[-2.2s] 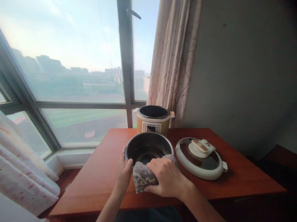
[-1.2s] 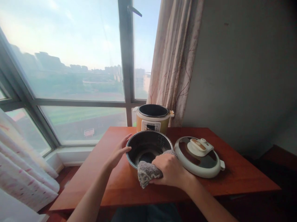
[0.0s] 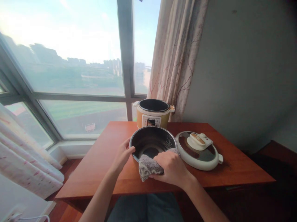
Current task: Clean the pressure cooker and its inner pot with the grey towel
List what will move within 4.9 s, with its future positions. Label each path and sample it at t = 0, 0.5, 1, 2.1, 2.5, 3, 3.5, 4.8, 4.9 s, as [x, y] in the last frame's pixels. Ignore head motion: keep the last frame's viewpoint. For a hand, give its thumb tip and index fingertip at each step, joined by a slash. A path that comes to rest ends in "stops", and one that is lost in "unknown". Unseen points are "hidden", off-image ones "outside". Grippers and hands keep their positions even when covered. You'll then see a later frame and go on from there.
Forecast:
grey towel: [152, 165] [159, 170] [151, 169] [150, 168] [150, 168] [150, 168] [151, 165] stops
left hand: [135, 150]/[139, 137] [135, 146]/[142, 136] [134, 149]/[129, 139] [131, 145]/[136, 136] [133, 153]/[137, 149] [133, 161]/[137, 166] [127, 145]/[130, 150] [132, 154]/[137, 155] [129, 150]/[135, 151]
right hand: [148, 176]/[157, 167] [157, 182]/[162, 170] [148, 181]/[156, 172] [148, 178]/[154, 168] [147, 177]/[155, 169] [145, 177]/[155, 169] [148, 175]/[155, 165] stops

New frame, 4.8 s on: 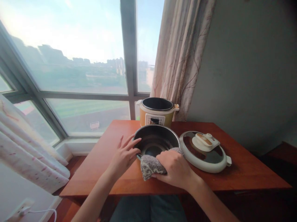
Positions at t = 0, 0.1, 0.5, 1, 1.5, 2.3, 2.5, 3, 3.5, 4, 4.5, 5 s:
left hand: [135, 154]/[140, 155] [132, 149]/[138, 151] [131, 141]/[138, 144] [139, 163]/[145, 161] [131, 152]/[134, 154] [130, 159]/[139, 156] [136, 165]/[144, 164] [134, 153]/[137, 156] [131, 145]/[136, 148] [137, 164]/[144, 162] [134, 154]/[139, 158] [133, 143]/[134, 146]

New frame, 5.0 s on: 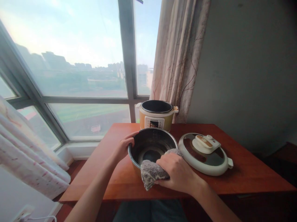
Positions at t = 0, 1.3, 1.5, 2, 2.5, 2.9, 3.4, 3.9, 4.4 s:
grey towel: [156, 171] [157, 171] [157, 171] [157, 171] [154, 170] [155, 168] [154, 171] [161, 170] [172, 164]
left hand: [132, 146]/[133, 149] [129, 160]/[134, 162] [127, 153]/[133, 155] [129, 146]/[136, 145] [140, 172]/[149, 167] [130, 156]/[134, 159] [126, 143]/[133, 146] [137, 147]/[145, 141] [176, 194]/[166, 163]
right hand: [154, 182]/[159, 171] [154, 183]/[160, 172] [156, 182]/[160, 170] [155, 181]/[161, 171] [150, 182]/[156, 171] [152, 180]/[159, 168] [151, 186]/[156, 170] [183, 161]/[178, 156] [181, 156]/[178, 157]

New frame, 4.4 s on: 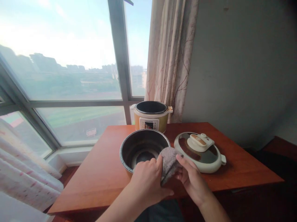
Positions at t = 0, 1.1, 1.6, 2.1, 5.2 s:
dark metal inner pot: [145, 154] [146, 158] [146, 157] [145, 160] [151, 158]
grey towel: [167, 165] [158, 152] [157, 158] [156, 165] [163, 153]
left hand: [171, 195]/[162, 165] [164, 146]/[166, 147] unknown
right hand: [176, 156]/[173, 158] [168, 152]/[165, 147] [170, 151]/[167, 147] [170, 151]/[166, 145] [175, 149]/[174, 143]

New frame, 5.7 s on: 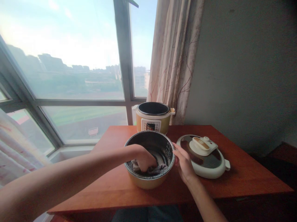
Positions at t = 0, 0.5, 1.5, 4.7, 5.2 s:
grey towel: [152, 165] [152, 161] [152, 172] [158, 154] [156, 163]
left hand: [142, 171]/[145, 176] [159, 167]/[162, 164] [142, 176]/[146, 179] [160, 161]/[161, 159] unknown
right hand: [173, 149]/[171, 143] [171, 145]/[171, 139] [172, 147]/[171, 143] [176, 147]/[175, 144] [175, 159]/[174, 152]

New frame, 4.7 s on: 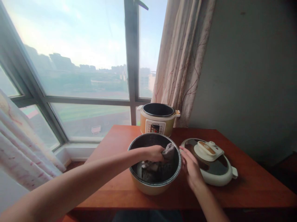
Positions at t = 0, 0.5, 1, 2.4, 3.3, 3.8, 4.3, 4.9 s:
grey towel: [161, 156] [159, 165] [157, 175] [168, 179] hidden hidden [165, 152] [152, 173]
right hand: [180, 150]/[179, 147] [179, 163]/[178, 155] [177, 153]/[175, 148] [182, 146]/[182, 143] [184, 153]/[187, 145] [181, 148]/[182, 141] [178, 158]/[181, 149] [178, 162]/[183, 149]

